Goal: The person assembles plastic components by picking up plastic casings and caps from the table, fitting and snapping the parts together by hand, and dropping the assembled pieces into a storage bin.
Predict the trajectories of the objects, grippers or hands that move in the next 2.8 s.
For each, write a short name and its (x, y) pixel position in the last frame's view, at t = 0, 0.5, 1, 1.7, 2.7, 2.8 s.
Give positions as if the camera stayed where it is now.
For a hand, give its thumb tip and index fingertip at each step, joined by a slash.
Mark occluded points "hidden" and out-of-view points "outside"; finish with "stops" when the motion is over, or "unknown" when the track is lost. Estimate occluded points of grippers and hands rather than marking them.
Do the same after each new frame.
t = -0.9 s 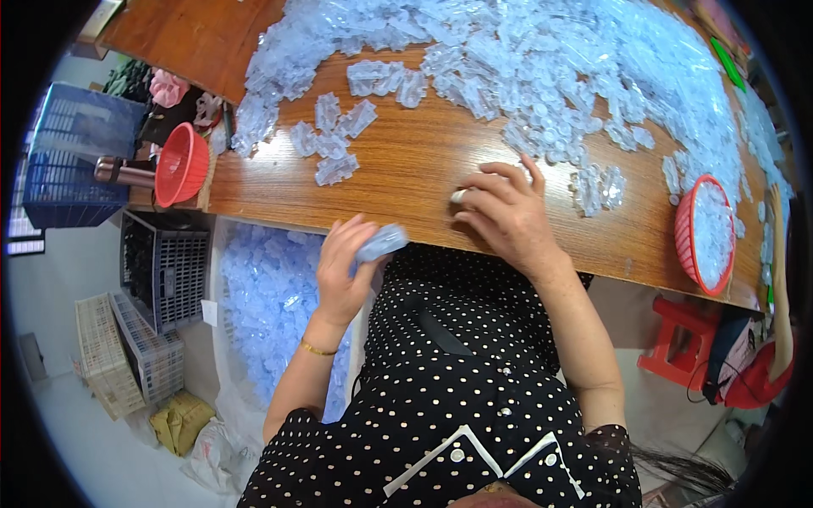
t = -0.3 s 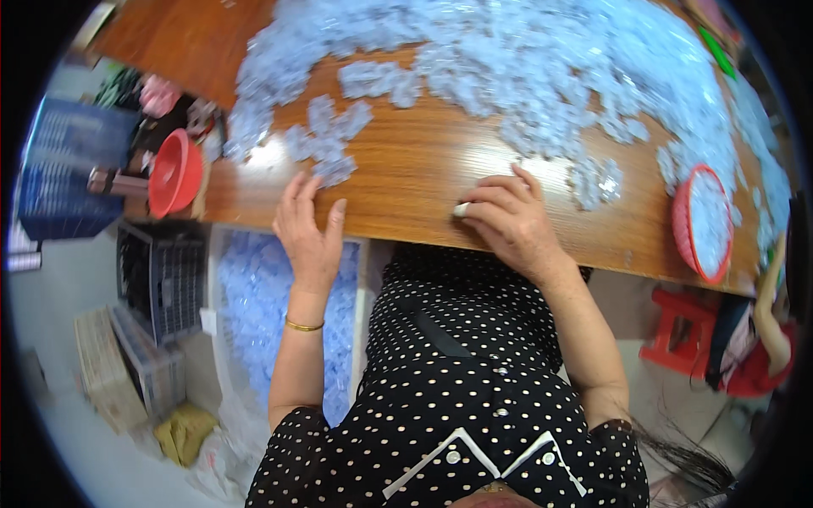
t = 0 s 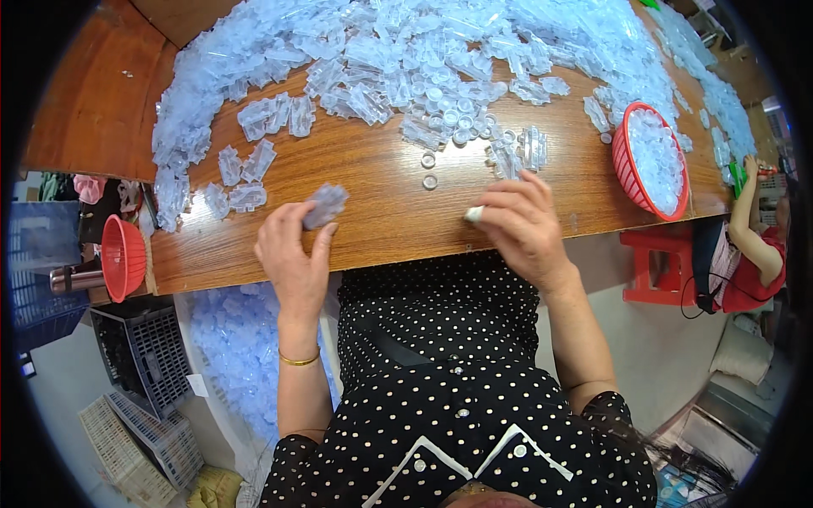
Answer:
clear blue plastic casing: (325, 206) (374, 215) (371, 220) (377, 191) (366, 182) (367, 181)
clear blue plastic casing: (530, 91) (530, 91) (530, 91) (530, 91) (408, 146) (413, 145)
left hand: (328, 227)/(308, 205) (363, 181)/(356, 187) (374, 244)/(376, 184) (367, 220)/(353, 171) (368, 209)/(348, 171) (368, 208)/(348, 171)
right hand: (480, 222)/(476, 215) (510, 191)/(520, 169) (519, 183)/(525, 167) (557, 101)/(569, 80) (430, 155)/(423, 118) (434, 153)/(426, 118)

